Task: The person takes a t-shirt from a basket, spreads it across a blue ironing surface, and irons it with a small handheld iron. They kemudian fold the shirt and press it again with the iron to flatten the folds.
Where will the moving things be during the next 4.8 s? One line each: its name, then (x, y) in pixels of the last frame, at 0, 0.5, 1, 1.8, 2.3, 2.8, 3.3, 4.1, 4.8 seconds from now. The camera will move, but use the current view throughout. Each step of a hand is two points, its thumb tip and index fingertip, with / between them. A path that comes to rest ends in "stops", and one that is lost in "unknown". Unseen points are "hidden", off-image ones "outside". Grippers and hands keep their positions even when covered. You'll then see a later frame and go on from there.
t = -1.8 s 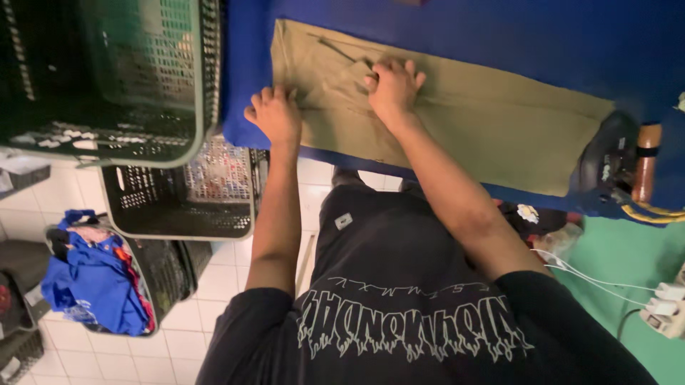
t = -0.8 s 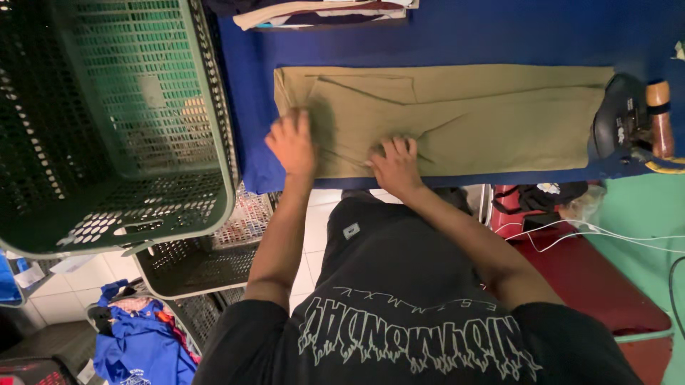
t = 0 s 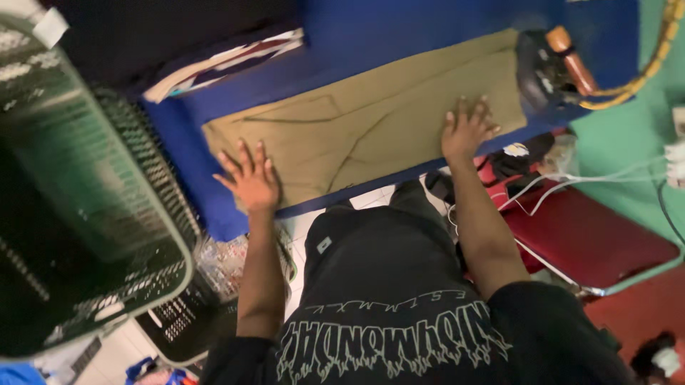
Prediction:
black iron with wooden handle: (551, 70) (551, 70) (503, 92) (486, 84) (402, 151) (399, 142) (391, 161) (187, 164) (306, 108)
left hand: (269, 160)/(259, 141) (249, 188)/(225, 181) (248, 201)/(233, 193) (254, 195)/(240, 182) (255, 194)/(229, 192) (259, 198)/(253, 203) (261, 195)/(254, 204) (222, 221)/(218, 215) (215, 231)/(207, 236)
right hand: (451, 113)/(465, 96) (519, 81)/(555, 53) (518, 102)/(517, 86) (502, 74)/(507, 55) (425, 145)/(414, 130) (424, 137)/(412, 111) (426, 150)/(419, 125) (256, 133)/(249, 112) (363, 86)/(375, 82)

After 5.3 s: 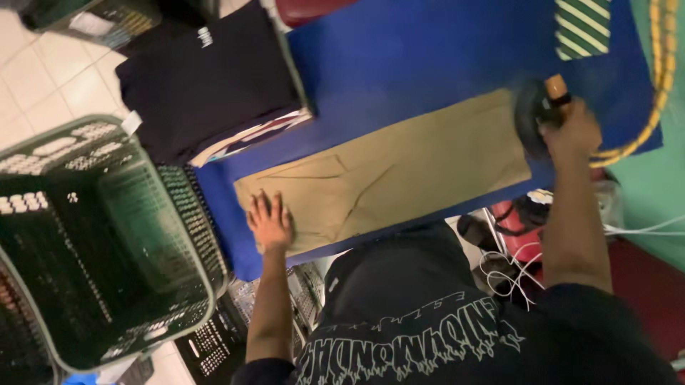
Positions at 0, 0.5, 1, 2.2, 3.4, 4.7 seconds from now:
olive green t-shirt: (387, 173) (387, 173) (364, 183) (361, 183) (374, 175) (357, 172)
black iron with wooden handle: (546, 115) (589, 118) stops
left hand: (285, 211)/(275, 191) (390, 191)/(381, 169) (311, 192)/(317, 184) (316, 199)/(296, 179) (333, 235)/(336, 223) (316, 221)/(295, 217)
right hand: (540, 123)/(567, 103) (506, 165)/(527, 151) (388, 197)/(397, 169) (401, 187)/(402, 161) (404, 191)/(404, 167) (299, 162)/(292, 142)

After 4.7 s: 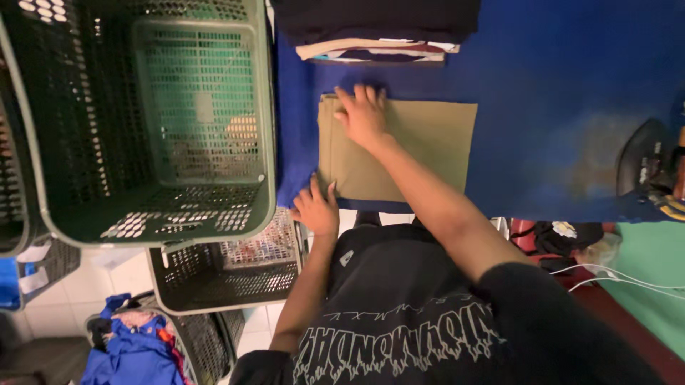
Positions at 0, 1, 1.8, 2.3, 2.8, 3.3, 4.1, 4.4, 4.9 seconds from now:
olive green t-shirt: (396, 150) (531, 135) (441, 153) (473, 156) stops
black iron with wooden handle: (653, 160) (653, 160) (653, 160) (631, 176) (456, 191) (427, 142) (490, 169) (420, 198) (445, 151)
left hand: (334, 186)/(314, 175) (457, 98)/(491, 56) (387, 159)/(385, 135) (400, 195)/(390, 167) (369, 186)/(367, 170) (328, 187)/(318, 175) (328, 190)/(318, 179) (283, 197)/(280, 181) (279, 189)/(274, 172)
right hand: (338, 118)/(339, 93) (567, 209)/(572, 215) (455, 140)/(471, 116) (625, 170)/(658, 142) (472, 190)/(475, 163) (435, 124)/(427, 94) (500, 169)/(513, 145) (425, 222)/(413, 196) (447, 151)/(460, 122)

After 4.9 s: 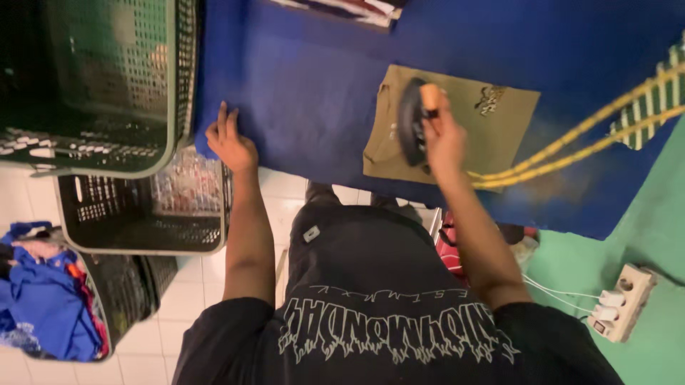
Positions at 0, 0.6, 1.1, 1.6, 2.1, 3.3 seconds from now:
olive green t-shirt: (455, 123) (455, 123) (448, 116) (443, 121) (380, 55) outside
black iron with wooden handle: (420, 121) (490, 128) (541, 159) stops
left hand: (237, 132)/(235, 110) (272, 139)/(279, 124) (373, 103)/(356, 87) (399, 98)/(376, 89) (270, 8)/outside outside
right hand: (423, 120)/(442, 92) (502, 123)/(518, 94) (544, 147)/(581, 134) (494, 123)/(506, 125) (460, 73)/(470, 63) outside

